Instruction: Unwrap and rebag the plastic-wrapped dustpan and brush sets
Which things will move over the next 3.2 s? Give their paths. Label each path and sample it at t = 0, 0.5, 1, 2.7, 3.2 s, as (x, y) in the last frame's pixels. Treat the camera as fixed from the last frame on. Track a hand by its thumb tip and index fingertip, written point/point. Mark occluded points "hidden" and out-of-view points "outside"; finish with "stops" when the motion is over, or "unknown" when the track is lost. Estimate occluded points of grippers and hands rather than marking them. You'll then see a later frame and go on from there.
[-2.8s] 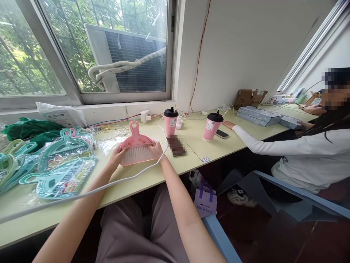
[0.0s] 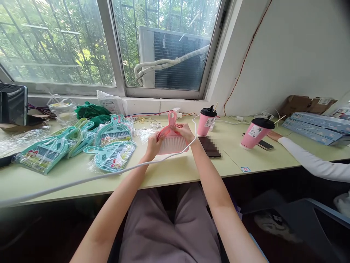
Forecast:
pink dustpan and brush set: (172, 138) (174, 139) (172, 136) (153, 130) (155, 130)
left hand: (164, 135)/(165, 136) (165, 135)/(166, 135) (164, 134)/(164, 136) (144, 128)/(145, 129) (150, 131)/(148, 130)
right hand: (169, 126)/(173, 131) (170, 124)/(172, 128) (170, 122)/(171, 124) (179, 143)/(180, 140) (181, 144)/(175, 139)

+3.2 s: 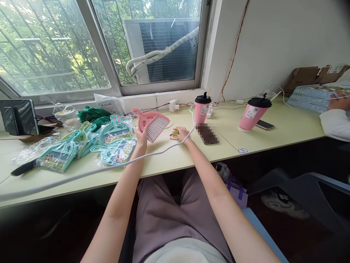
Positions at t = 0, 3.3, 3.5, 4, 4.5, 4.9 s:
pink dustpan and brush set: (151, 124) (166, 127) (167, 127) (165, 126) (163, 122) (162, 123)
colorful printed label card: (175, 134) (165, 136) (166, 135) (165, 135) (167, 128) (168, 128)
left hand: (146, 125)/(145, 125) (161, 128)/(159, 129) (164, 129)/(159, 128) (165, 134)/(159, 128) (162, 131)/(154, 125) (163, 131)/(154, 125)
right hand: (178, 135)/(173, 130) (165, 132)/(166, 130) (165, 131)/(168, 127) (167, 130)/(168, 126) (175, 121)/(175, 121) (169, 127)/(170, 126)

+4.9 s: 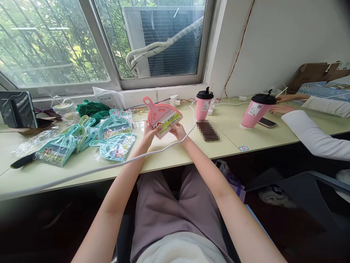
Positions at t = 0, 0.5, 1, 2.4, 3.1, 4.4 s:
pink dustpan and brush set: (162, 118) (165, 118) (176, 114) (168, 133) (165, 127) (170, 119)
colorful printed label card: (168, 124) (170, 123) (180, 119) (176, 132) (172, 128) (175, 122)
clear plastic bag: (139, 126) (139, 126) (139, 126) (145, 122) (143, 112) (142, 108)
left hand: (163, 127)/(154, 121) (157, 121)/(156, 121) (154, 135)/(158, 135) (143, 133)/(142, 132) (143, 123)/(145, 124) (156, 123)/(133, 111)
right hand: (169, 123)/(170, 122) (170, 124)/(172, 122) (179, 121)/(181, 119) (176, 133)/(175, 129) (172, 129)/(173, 125) (174, 124)/(176, 122)

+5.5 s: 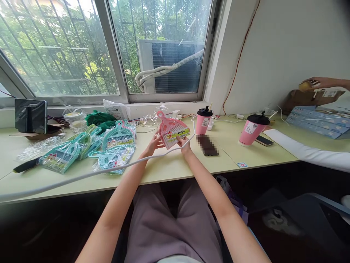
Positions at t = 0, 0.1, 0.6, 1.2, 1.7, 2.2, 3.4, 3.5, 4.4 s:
pink dustpan and brush set: (173, 131) (172, 130) (169, 132) (172, 132) (176, 130) (175, 129) (171, 140) (170, 140) (168, 139)
clear plastic bag: (159, 119) (160, 119) (161, 121) (167, 121) (170, 121) (169, 122) (164, 138) stops
left hand: (162, 135)/(161, 128) (163, 134)/(162, 129) (167, 144)/(161, 129) (166, 138)/(169, 136) (168, 142)/(170, 136) (168, 147)/(170, 139) (156, 139)/(157, 138) stops

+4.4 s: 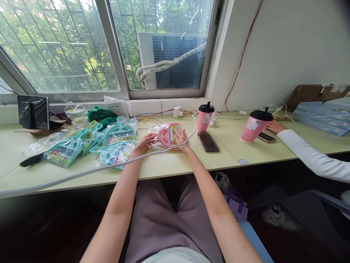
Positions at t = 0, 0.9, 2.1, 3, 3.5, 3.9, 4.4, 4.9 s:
pink dustpan and brush set: (169, 136) (169, 128) (170, 130) (175, 124) (176, 124) (175, 124) (165, 132) (167, 134)
colorful printed label card: (176, 135) (175, 130) (176, 133) (180, 130) (181, 130) (183, 129) (176, 134) (176, 134)
clear plastic bag: (163, 136) (164, 125) (167, 127) (173, 120) (174, 120) (174, 120) (164, 132) (165, 134)
left hand: (156, 136)/(157, 135) (141, 125)/(156, 125) (168, 142)/(168, 134) (166, 132)/(170, 133) (170, 143)/(173, 138) (166, 143)/(168, 136) (150, 130)/(153, 128) (153, 133)/(158, 133)
right hand: (175, 136)/(173, 130) (176, 132)/(180, 134) (175, 135)/(178, 135) (176, 133)/(178, 133) (179, 133)/(180, 133) (179, 134)/(180, 132) (175, 139)/(174, 134) (175, 134)/(175, 130)

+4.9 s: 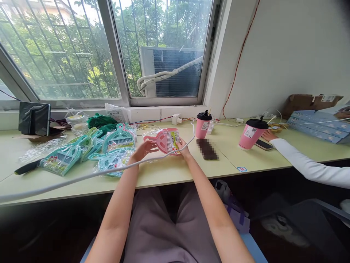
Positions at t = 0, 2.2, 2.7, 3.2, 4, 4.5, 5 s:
pink dustpan and brush set: (166, 141) (160, 141) (158, 141) (163, 141) (160, 143) (163, 144) (165, 147)
colorful printed label card: (175, 141) (168, 142) (167, 142) (173, 141) (168, 142) (171, 142) (169, 140)
clear plastic bag: (165, 141) (158, 140) (157, 140) (162, 141) (160, 143) (163, 144) (166, 144)
left hand: (152, 140)/(157, 141) (143, 133)/(157, 136) (143, 133)/(156, 133) (151, 137)/(154, 139) (152, 140)/(155, 138) (147, 139)/(149, 139) (154, 138)/(152, 136)
right hand: (174, 141)/(174, 137) (170, 141)/(167, 136) (171, 144)/(169, 134) (176, 141)/(178, 134) (173, 139)/(172, 132) (180, 140)/(177, 140) (180, 134)/(179, 133)

